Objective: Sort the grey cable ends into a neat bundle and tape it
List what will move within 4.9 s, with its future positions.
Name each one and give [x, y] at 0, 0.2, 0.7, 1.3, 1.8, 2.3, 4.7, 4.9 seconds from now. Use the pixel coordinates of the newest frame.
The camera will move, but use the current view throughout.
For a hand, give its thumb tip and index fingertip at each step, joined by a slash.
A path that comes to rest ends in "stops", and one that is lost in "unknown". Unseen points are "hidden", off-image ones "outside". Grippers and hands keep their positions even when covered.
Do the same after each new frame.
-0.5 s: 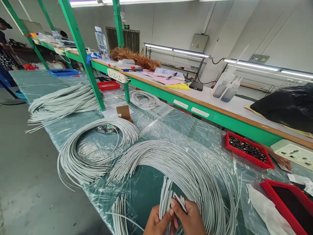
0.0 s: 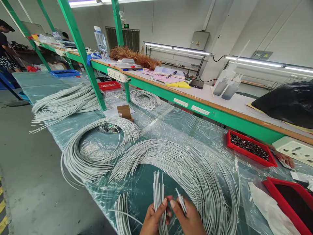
bundle of grey cables: [161, 208] [162, 209] [161, 210] [158, 210] [158, 211] [164, 214] [165, 198] [143, 192]
left hand: [167, 198]/[172, 198] [168, 199]/[173, 197] [166, 203]/[170, 200] [164, 201]/[168, 204] [164, 200]/[168, 194] [172, 214]/[178, 220] [163, 171]/[166, 190] unknown
right hand: [174, 199]/[176, 210] [166, 211]/[166, 216] [176, 197]/[173, 203] [180, 194]/[176, 199] [163, 208]/[162, 214] [176, 189]/[174, 196] [187, 234]/[182, 215] [235, 208]/[228, 207]

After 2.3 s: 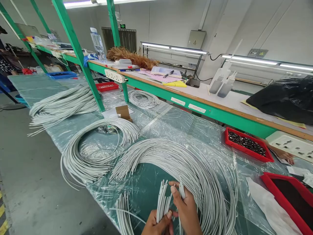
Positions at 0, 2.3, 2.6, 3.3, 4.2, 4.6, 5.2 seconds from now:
bundle of grey cables: [163, 209] [164, 194] [143, 190] [158, 191] [157, 191] [158, 193] [158, 196]
left hand: [171, 209]/[177, 215] [161, 167]/[164, 185] unknown
right hand: [175, 184]/[173, 192] [186, 228]/[181, 210] [233, 201]/[226, 201] unknown

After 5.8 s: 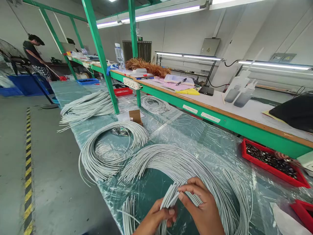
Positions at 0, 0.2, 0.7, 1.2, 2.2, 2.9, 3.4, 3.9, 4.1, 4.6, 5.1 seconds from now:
bundle of grey cables: [167, 205] [169, 207] [170, 209] [171, 212] [177, 211] [179, 210] [168, 207] [169, 209] [173, 210] [175, 210] [170, 207]
left hand: [174, 209]/[176, 214] [176, 213]/[175, 212] [172, 218]/[179, 220] [174, 222]/[183, 215] [183, 212]/[181, 230] [182, 216]/[187, 209] [176, 201]/[178, 198] [176, 198]/[179, 202] [181, 202]/[184, 217] [184, 203]/[184, 217] [176, 195]/[175, 205]
right hand: [180, 191]/[179, 194] [182, 189]/[181, 182] [180, 197]/[177, 187] [180, 201]/[176, 208] [187, 192]/[187, 196] [198, 194]/[191, 173] [186, 210]/[184, 184] [178, 214]/[179, 199] [188, 196]/[187, 181] [182, 201]/[185, 180] [174, 209]/[168, 199]

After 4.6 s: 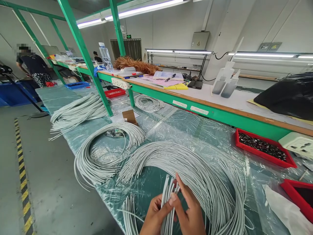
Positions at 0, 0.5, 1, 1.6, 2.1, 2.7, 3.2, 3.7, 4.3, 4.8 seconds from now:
bundle of grey cables: [168, 204] [164, 202] [159, 203] [162, 206] [163, 208] [163, 209] [162, 211] [166, 212] [169, 210] [170, 209]
left hand: [175, 196]/[177, 209] [168, 190]/[168, 199] [164, 187]/[166, 184] [166, 191]/[167, 185] [169, 194]/[170, 198] [168, 194]/[171, 191] [167, 197]/[170, 196] [172, 203]/[175, 201] [174, 208]/[174, 185] [173, 202]/[170, 208]
right hand: [175, 194]/[178, 174] [167, 203]/[163, 194] [175, 197]/[170, 200] [165, 205]/[160, 200] [168, 203]/[162, 202] [169, 203]/[165, 196] [170, 204]/[165, 198] [172, 198]/[170, 206] [170, 203]/[172, 212] [173, 197]/[172, 205]

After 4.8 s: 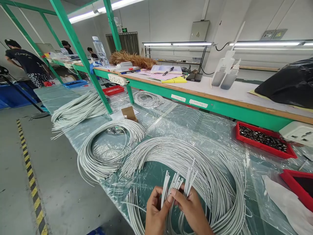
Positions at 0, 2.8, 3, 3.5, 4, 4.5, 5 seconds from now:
bundle of grey cables: [170, 200] [157, 210] [156, 209] [152, 201] [162, 193] [163, 193] [168, 197]
left hand: [172, 193]/[170, 199] [159, 183]/[159, 192] [159, 186]/[157, 202] [155, 182]/[155, 189] [169, 189]/[173, 190] [171, 190]/[172, 200] [179, 194]/[177, 201]

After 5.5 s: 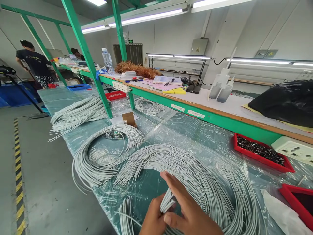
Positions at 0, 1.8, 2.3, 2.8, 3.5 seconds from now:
bundle of grey cables: [167, 204] [151, 208] [154, 222] outside outside
left hand: [174, 204]/[173, 202] [157, 195]/[162, 191] [163, 218]/[168, 209] outside outside

